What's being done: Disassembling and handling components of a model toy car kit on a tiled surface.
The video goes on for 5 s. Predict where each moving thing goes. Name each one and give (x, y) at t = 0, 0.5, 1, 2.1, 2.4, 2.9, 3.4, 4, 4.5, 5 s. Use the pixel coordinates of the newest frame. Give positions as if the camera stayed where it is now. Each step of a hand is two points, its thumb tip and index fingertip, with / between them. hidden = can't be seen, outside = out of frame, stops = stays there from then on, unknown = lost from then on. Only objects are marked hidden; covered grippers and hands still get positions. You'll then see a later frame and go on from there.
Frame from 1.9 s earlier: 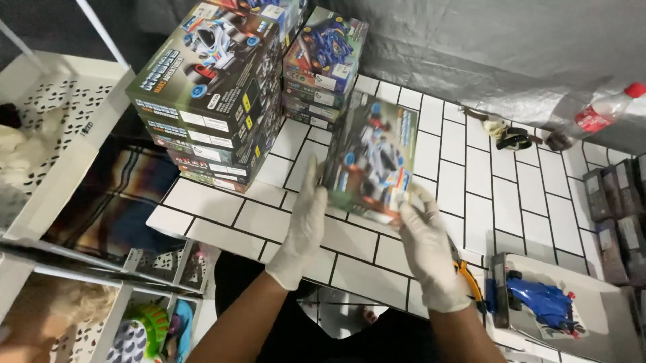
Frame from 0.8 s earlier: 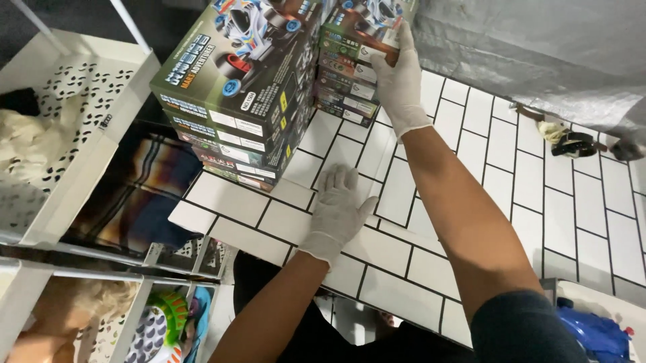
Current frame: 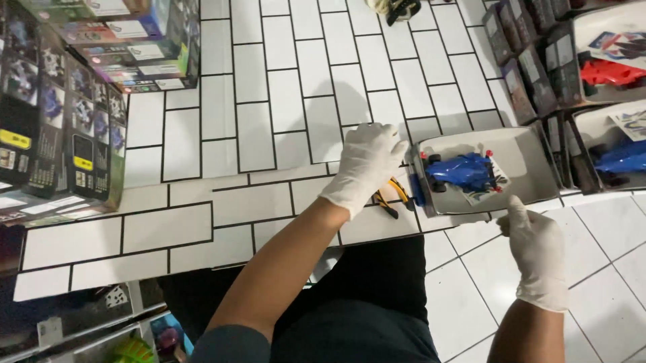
grey cardboard box tray: (487, 169) (498, 156) (308, 146) (299, 171) stops
blue toy car body shell: (461, 171) (468, 157) (300, 161) (294, 195) (294, 183) (293, 181) (293, 182) (293, 180) (297, 175) (296, 175)
black toy car chassis: (456, 175) (465, 162) (298, 170) (298, 202) (299, 193) (298, 190) (298, 189) (298, 189) (302, 184) (298, 181)
white sticker sheet: (487, 182) (492, 170) (312, 147) (277, 173) (277, 173) (277, 173) (277, 173) (277, 173) (277, 173) hidden
left hand: (402, 138)/(391, 141) (429, 131)/(418, 135) (264, 197)/(253, 204) (287, 199)/(269, 187) (309, 206)/(291, 182) (312, 207)/(289, 178) (310, 206)/(295, 184) (311, 206)/(290, 179) (302, 200)/(289, 173) (280, 173)/(281, 155)
right hand: (514, 196)/(499, 226) (513, 196)/(500, 212) (348, 147)/(348, 152) (319, 156)/(320, 149) (313, 154)/(320, 149) (300, 143)/(299, 140) (262, 165)/(273, 151) (291, 146)/(293, 135) (319, 158)/(319, 153) (324, 202)/(325, 190)

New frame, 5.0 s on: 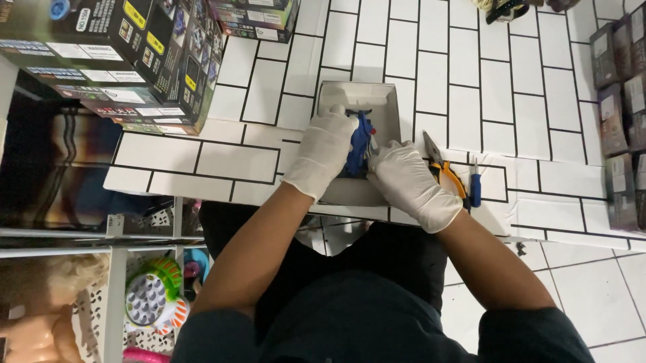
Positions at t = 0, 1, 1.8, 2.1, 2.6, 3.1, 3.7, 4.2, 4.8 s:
blue toy car body shell: (358, 143) (356, 130) (355, 132) (359, 131) (361, 143) (378, 130) (395, 126) (378, 162) (363, 186)
black toy car chassis: (357, 149) (357, 137) (357, 137) (358, 136) (355, 145) (366, 131) (375, 117) (361, 154) (351, 182)
left hand: (345, 136)/(349, 120) (360, 123)/(354, 123) (354, 113)/(352, 117) (367, 122)/(363, 122) (361, 143)/(354, 113) (366, 126)/(367, 77) (389, 140)/(357, 85) (380, 174)/(375, 132) (375, 189)/(375, 159)
right hand: (372, 178)/(376, 167) (330, 177)/(336, 170) (331, 179)/(329, 172) (330, 178)/(331, 169) (348, 182)/(370, 141) (361, 162)/(392, 112) (347, 160)/(412, 91) (390, 137)/(383, 122) (379, 158)/(379, 157)

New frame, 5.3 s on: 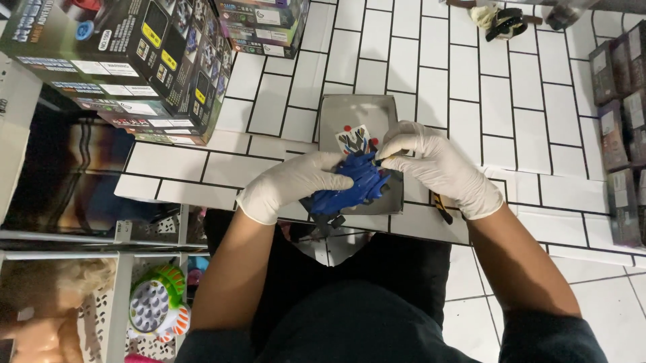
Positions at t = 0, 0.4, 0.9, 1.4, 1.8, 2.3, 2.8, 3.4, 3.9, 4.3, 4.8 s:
blue toy car body shell: (351, 184) (349, 171) (356, 167) (373, 153) (369, 143) stops
black toy car chassis: (346, 190) (343, 178) (348, 164) (335, 140) (302, 162) (323, 173) (351, 141) (349, 152) (362, 161) (375, 163) (318, 136)
metal axle with black wheel: hidden hidden hidden hidden (308, 188) (324, 198) (335, 131) (349, 130) hidden hidden hidden
metal axle with black wheel: hidden hidden hidden (337, 120) (303, 140) (326, 148) (380, 147) (355, 179) (362, 190) (374, 192) (323, 164)
left hand: (374, 195)/(370, 170) (373, 172)/(363, 158) (355, 143)/(352, 134) (348, 124)/(335, 117) (313, 152)/(301, 141) (320, 200)/(326, 160) (292, 112)/(346, 126) (343, 125)/(336, 131) (351, 131)/(351, 137) (367, 126)/(365, 141) (305, 113)/(304, 111)
right hand: (379, 164)/(377, 161) (387, 144)/(380, 137) (372, 164)/(370, 141) (396, 152)/(405, 131) (389, 163)/(388, 159) (390, 153)/(399, 128) (393, 146)/(400, 133) (387, 170)/(409, 144) (377, 139)/(377, 138) (397, 140)/(390, 143) (485, 127)/(471, 127)

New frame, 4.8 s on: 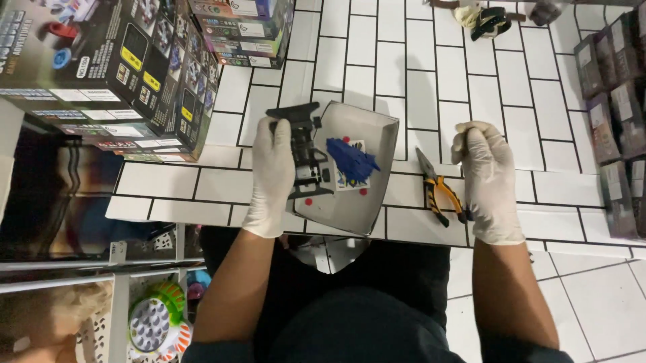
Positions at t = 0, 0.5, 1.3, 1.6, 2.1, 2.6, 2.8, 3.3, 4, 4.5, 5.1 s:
black toy car chassis: (303, 150) (348, 167) (295, 158) (341, 162) (352, 195) stops
metal axle with black wheel: hidden hidden (413, 153) (390, 149) (377, 156) (375, 160) (365, 163) (359, 150) (354, 141) (357, 144) (375, 133)
left hand: (289, 126)/(288, 122) (336, 142)/(340, 142) (280, 127)/(280, 128) (342, 136)/(336, 135) (339, 154)/(327, 134) (345, 170)/(352, 135) (350, 149)/(359, 149) (343, 142)/(351, 155) (348, 127)/(350, 141) (352, 126)/(350, 138) (351, 132)/(344, 129)
right hand: (471, 129)/(457, 129) (361, 143)/(359, 159) (417, 148)/(412, 146) (394, 153)/(393, 146) (377, 167)/(366, 164) (358, 159)/(359, 152) (354, 160)/(354, 151) (350, 151)/(355, 144) (351, 143)/(355, 138) (352, 144)/(358, 140) (366, 144)/(367, 133)

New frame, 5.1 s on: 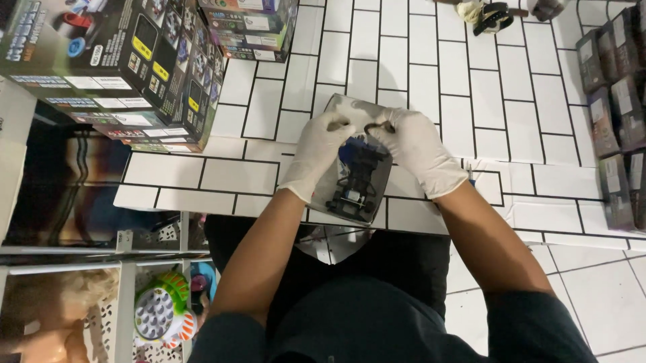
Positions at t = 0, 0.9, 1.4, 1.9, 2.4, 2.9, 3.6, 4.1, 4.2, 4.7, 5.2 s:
black toy car chassis: (356, 182) (356, 182) (356, 182) (356, 182) (361, 181) (350, 173) (347, 176) (346, 177) (346, 176) (345, 176) (340, 170)
metal axle with black wheel: (382, 126) (368, 175) hidden hidden hidden hidden hidden hidden hidden hidden hidden
left hand: (358, 125)/(350, 122) (378, 187)/(382, 162) (248, 147)/(250, 132) (345, 156)/(341, 138) (354, 182)/(349, 160) (362, 169)/(357, 149) (352, 154)/(356, 143) (350, 160)/(358, 152) (351, 161)/(359, 153) (349, 159)/(361, 152) (341, 159)/(349, 147)
right hand: (372, 137)/(373, 126) (374, 182)/(365, 187) (434, 187)/(424, 204) (366, 129)/(360, 121) (364, 170)/(369, 146) (361, 160)/(359, 143) (357, 152)/(359, 146) (355, 161)/(353, 146) (354, 161)/(353, 146) (351, 157)/(350, 147) (359, 151)/(351, 149)

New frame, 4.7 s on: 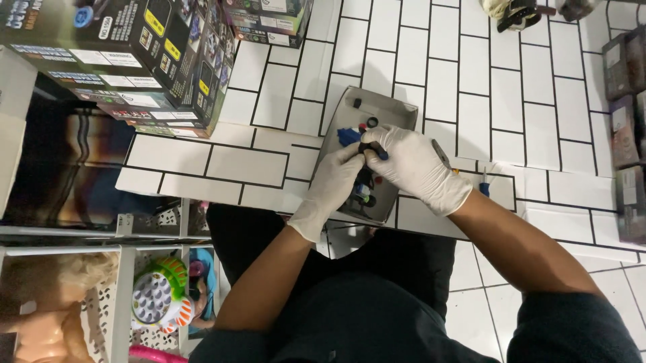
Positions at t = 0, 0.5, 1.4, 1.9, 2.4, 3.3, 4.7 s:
black toy car chassis: (366, 173) (360, 167) (353, 164) (358, 164) (356, 163) (354, 144) (328, 123)
metal axle with black wheel: hidden (363, 193) (350, 188) (351, 187) (352, 186) hidden (387, 158)
left hand: (365, 154)/(378, 148) (356, 153)/(365, 141) (351, 143)/(354, 131) (358, 140)/(359, 127) (359, 141)/(357, 132) (361, 146)/(352, 134) (326, 128)/(324, 120)
right hand: (366, 152)/(366, 141) (374, 147)/(366, 144) (364, 140)/(364, 137) (359, 146)/(363, 140) (358, 145)/(364, 143) (363, 171)/(361, 168) (382, 163)/(382, 161)

